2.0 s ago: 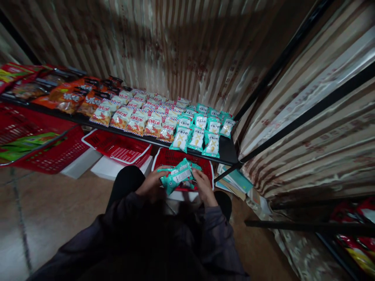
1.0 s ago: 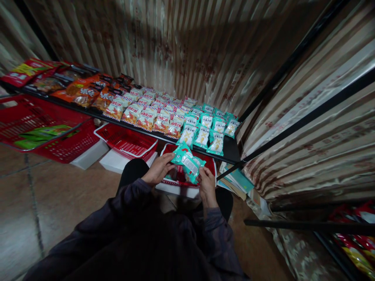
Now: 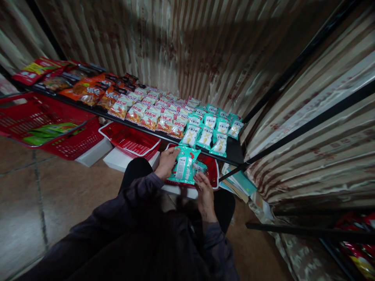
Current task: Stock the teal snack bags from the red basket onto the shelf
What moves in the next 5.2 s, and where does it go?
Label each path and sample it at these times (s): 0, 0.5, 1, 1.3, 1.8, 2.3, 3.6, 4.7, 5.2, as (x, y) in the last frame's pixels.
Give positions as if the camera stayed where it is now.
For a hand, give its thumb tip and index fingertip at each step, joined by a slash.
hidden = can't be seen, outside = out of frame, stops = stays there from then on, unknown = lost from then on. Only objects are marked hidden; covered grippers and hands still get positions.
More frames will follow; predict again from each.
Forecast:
teal snack bag: (185, 165) (192, 170) (193, 169) (192, 169) (188, 162) (188, 158) (191, 162) (191, 162) (186, 161)
left hand: (183, 148)/(181, 154) (191, 155)/(189, 160) (194, 165)/(192, 167) (192, 165)/(189, 167) (188, 158)/(185, 162) (187, 154)/(184, 159) (186, 160)/(182, 153) (193, 160)/(191, 155) (189, 159)/(188, 156)
right hand: (197, 179)/(199, 173) (198, 165)/(196, 164) (200, 162)/(197, 163) (199, 162)/(196, 164) (196, 164)/(193, 163) (188, 172)/(193, 163) (193, 172)/(196, 165) (190, 174)/(195, 163) (179, 182)/(184, 168)

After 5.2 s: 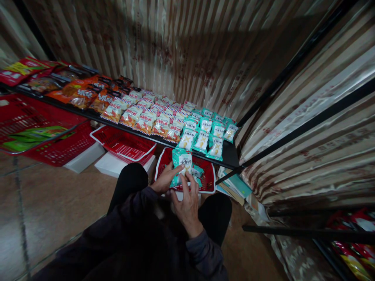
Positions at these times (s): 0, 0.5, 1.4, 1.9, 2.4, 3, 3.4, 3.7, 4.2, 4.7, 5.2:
teal snack bag: (183, 167) (187, 177) (187, 180) (191, 175) (185, 170) (182, 166) (186, 169) (185, 171) (187, 172) (189, 175) (199, 173)
left hand: (186, 165)/(185, 162) (188, 175)/(189, 174) (186, 161)/(183, 167) (190, 177)/(189, 175) (185, 171)/(182, 171) (183, 164)/(180, 169) (178, 157)/(175, 151) (188, 158)/(187, 156) (190, 155)/(188, 157) (195, 160)/(195, 161) (193, 158)/(191, 153)

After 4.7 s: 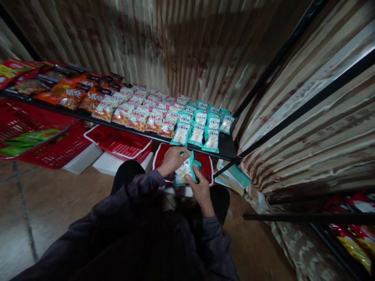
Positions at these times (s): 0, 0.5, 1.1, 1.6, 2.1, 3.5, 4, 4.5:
teal snack bag: (184, 169) (194, 167) (196, 165) (203, 164) (221, 147) hidden hidden (225, 125)
left hand: (189, 154)/(189, 155) (187, 152)/(186, 147) (194, 171)/(191, 161) (199, 168)/(196, 157) (218, 150)/(214, 140) unknown
right hand: (187, 175)/(192, 165) (198, 172)/(200, 167) (199, 171)/(200, 165) (204, 170)/(206, 165) (222, 155)/(227, 152) unknown

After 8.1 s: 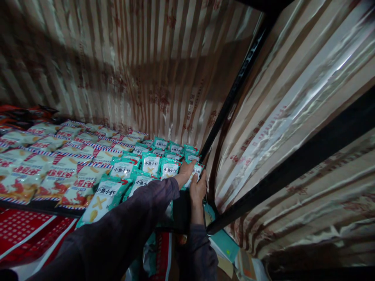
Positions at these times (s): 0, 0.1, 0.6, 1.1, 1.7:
right hand: (196, 174)/(203, 170) (196, 173)/(203, 170) (197, 169)/(203, 168) (197, 169)/(203, 166) (199, 165)/(203, 162)

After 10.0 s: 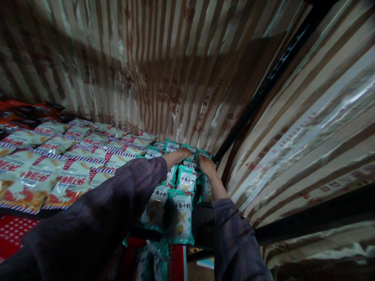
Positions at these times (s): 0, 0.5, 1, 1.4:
right hand: (200, 153)/(196, 162) (199, 154)/(197, 161) (209, 159)/(206, 157) (196, 189)/(199, 180)

